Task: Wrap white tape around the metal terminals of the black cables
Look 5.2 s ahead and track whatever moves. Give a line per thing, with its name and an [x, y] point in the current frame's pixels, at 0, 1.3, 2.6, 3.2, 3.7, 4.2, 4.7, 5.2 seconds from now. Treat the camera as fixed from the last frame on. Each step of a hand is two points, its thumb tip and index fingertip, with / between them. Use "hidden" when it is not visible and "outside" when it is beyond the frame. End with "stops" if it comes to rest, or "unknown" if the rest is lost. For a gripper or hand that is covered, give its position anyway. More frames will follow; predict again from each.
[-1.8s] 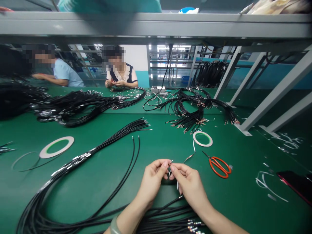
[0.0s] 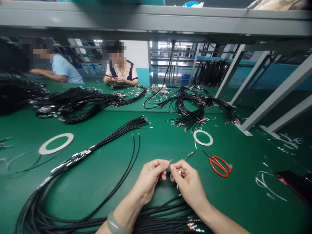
left hand: [171, 162]/[171, 166] [167, 164]/[172, 158] [170, 164]/[171, 162] [169, 165]/[174, 164] [173, 164]/[170, 163] [173, 162]/[171, 166] [171, 163]/[169, 170] [171, 164]/[168, 163]

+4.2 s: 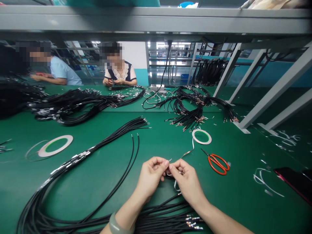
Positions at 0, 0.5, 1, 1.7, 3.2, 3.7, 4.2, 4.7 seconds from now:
black cable with metal terminal: [168, 163] [165, 164] [167, 162] [163, 159] [168, 163] stops
left hand: [171, 162]/[169, 165] [169, 162]/[168, 169] [170, 163]/[167, 162] [167, 159]/[165, 162] [169, 165]/[169, 161] [170, 166]/[174, 161] stops

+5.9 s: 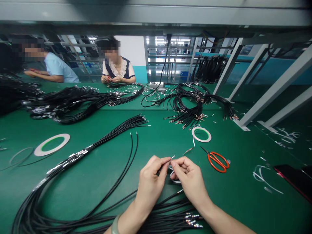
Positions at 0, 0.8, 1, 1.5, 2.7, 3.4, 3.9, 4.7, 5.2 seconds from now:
left hand: [168, 165]/[173, 160] [167, 164]/[169, 159] [167, 164]/[170, 159] [168, 164]/[172, 160] [169, 159]/[169, 165] [169, 161]/[166, 162] [170, 160]/[167, 163] [168, 160]/[169, 168] [168, 160]/[169, 171]

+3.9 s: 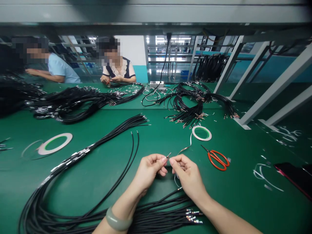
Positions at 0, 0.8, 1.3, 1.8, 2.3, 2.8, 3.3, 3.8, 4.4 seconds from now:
white tape strip: [175, 176] [177, 176] [177, 176] [176, 175] [176, 168] [176, 168] [177, 170] [178, 165] [179, 163]
left hand: [170, 158]/[168, 161] [169, 158]/[170, 166] [168, 158]/[169, 169] [171, 161]/[171, 170] [170, 162]/[170, 160] [169, 162]/[173, 161] [168, 163]/[172, 162] stops
right hand: [172, 160]/[171, 165] [173, 160]/[171, 165] [171, 159]/[170, 163] [171, 158]/[168, 161] [178, 154]/[177, 159] [176, 156]/[179, 158] [174, 157]/[179, 158] [173, 158]/[178, 156] [176, 154]/[180, 153]

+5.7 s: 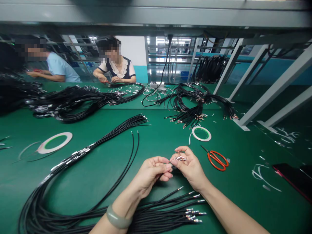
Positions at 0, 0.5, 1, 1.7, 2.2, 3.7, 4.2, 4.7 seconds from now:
left hand: [172, 166]/[169, 163] [171, 164]/[166, 160] [173, 165]/[165, 159] [174, 164]/[166, 160] [174, 168]/[177, 167] [173, 161]/[171, 162] [176, 163]/[171, 164] [172, 162]/[171, 161]
right hand: [173, 161]/[177, 152] [174, 161]/[177, 151] [177, 157]/[177, 151] [173, 158]/[176, 150] [183, 148]/[180, 149] [175, 157]/[180, 152] [175, 159]/[181, 153] [174, 160]/[180, 153]

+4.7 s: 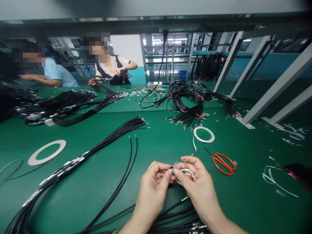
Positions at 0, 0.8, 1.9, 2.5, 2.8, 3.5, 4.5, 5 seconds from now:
black cable with metal terminal: [171, 168] [173, 167] [172, 168] [169, 172] [172, 175] [197, 230] [179, 213] [179, 213]
white tape strip: [184, 172] [181, 176] [181, 172] [182, 168] [184, 167] [181, 170] [176, 172] [181, 180]
left hand: [174, 171]/[172, 170] [170, 174]/[175, 172] [176, 171]/[171, 168] [174, 172]/[165, 168] [177, 174]/[168, 170] outside [171, 166]/[170, 166] [133, 158]/[131, 156]
right hand: [176, 169]/[183, 160] [177, 165]/[183, 158] [181, 159]/[182, 156] [178, 164]/[180, 154] [175, 169]/[181, 155] [182, 157]/[175, 146] [171, 171]/[166, 155] [173, 165]/[171, 170]

